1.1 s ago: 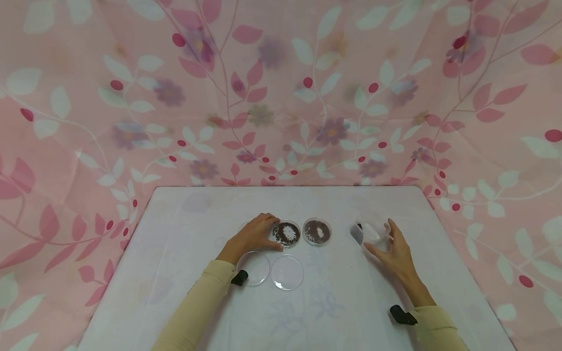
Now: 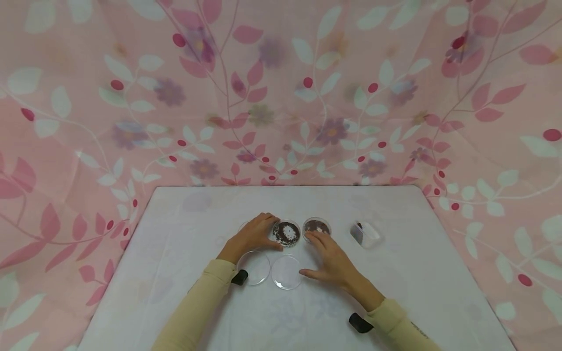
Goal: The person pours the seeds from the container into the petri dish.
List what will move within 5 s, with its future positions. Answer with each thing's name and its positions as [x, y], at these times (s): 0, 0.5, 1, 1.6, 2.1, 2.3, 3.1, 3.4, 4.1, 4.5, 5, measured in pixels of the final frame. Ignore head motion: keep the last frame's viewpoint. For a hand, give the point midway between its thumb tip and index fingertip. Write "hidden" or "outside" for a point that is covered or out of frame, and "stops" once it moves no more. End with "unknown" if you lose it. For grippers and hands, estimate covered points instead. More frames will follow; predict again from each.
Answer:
clear petri dish lid: [287, 272] [287, 272] [287, 271] [290, 268] [305, 246] [311, 235] [315, 225] [315, 225] [313, 226] [310, 227] [304, 228]
right hand: [301, 255] [287, 273] [286, 273] [288, 268] [304, 245] [309, 236] [311, 225] [309, 224] [303, 225] [301, 228] [296, 228]

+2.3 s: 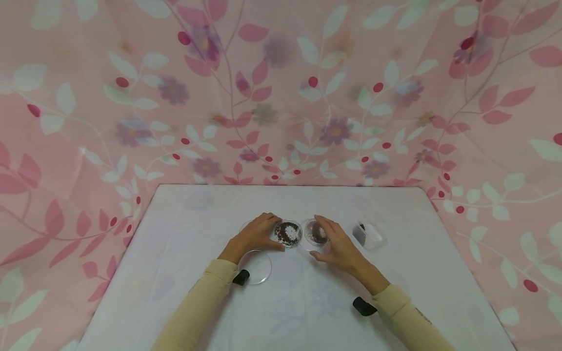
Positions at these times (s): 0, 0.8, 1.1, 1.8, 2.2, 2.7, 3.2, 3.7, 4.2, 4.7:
clear petri dish lid: [313, 236] [317, 226] [317, 225] [316, 226] [312, 227] [307, 229] [302, 230] [294, 232] [288, 233] [285, 233]
right hand: [312, 237] [314, 225] [312, 225] [306, 225] [303, 228] [298, 228] [290, 228] [283, 231] [279, 234] [275, 236]

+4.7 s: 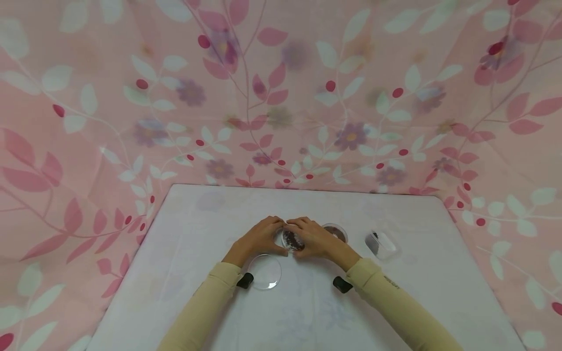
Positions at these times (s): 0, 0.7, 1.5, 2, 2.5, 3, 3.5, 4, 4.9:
clear petri dish lid: [296, 238] [296, 239] [300, 239] [303, 239] [304, 239] [311, 240] stops
clear petri dish base: [296, 239] [296, 240] [300, 240] [303, 240] [304, 240] [311, 241] stops
clear petri dish base: hidden hidden hidden [265, 238] [265, 238] [276, 240] [280, 240] stops
lidded petri dish with seeds: [334, 236] [334, 236] [334, 236] [334, 236] [338, 237] [346, 237] stops
left hand: [286, 241] [284, 242] [281, 239] [255, 235] [257, 240] [270, 241] [275, 243] stops
right hand: [287, 241] [286, 242] [292, 243] [294, 243] [294, 244] [302, 244] [304, 244] [313, 235] [392, 237]

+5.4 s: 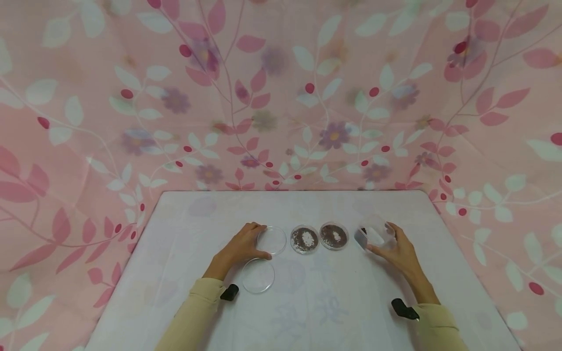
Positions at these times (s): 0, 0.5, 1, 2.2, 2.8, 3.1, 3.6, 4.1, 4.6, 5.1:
clear plastic seed container: [373, 236] [373, 235] [374, 228] [325, 203] [303, 212] [295, 217] [285, 223] [282, 225] stops
right hand: [379, 236] [378, 236] [375, 229] [324, 205] [299, 214] [292, 219] [287, 225] [284, 227] stops

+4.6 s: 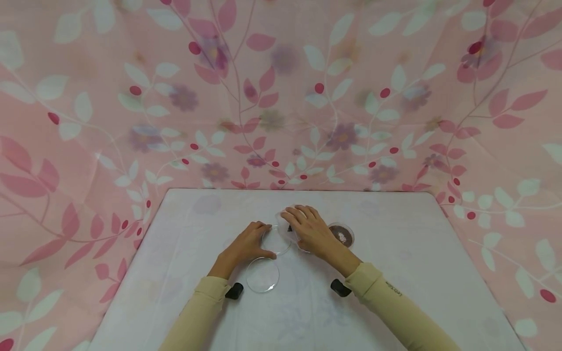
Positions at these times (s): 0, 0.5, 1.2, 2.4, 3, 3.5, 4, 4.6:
clear plastic seed container: [287, 226] [286, 226] [286, 225] hidden [287, 223] [290, 221] [298, 219] [315, 215]

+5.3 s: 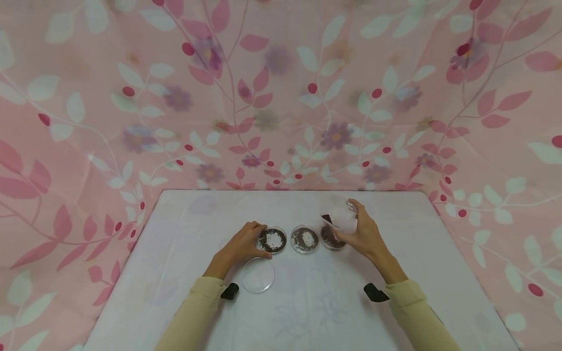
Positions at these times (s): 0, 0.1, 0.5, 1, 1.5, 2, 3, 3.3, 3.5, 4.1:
clear plastic seed container: [339, 214] [345, 215] [364, 225] [378, 233] [377, 240] stops
right hand: [341, 217] [346, 218] [366, 224] [380, 233] [382, 239] [383, 241] [382, 239] [366, 232] [343, 231] [276, 262]

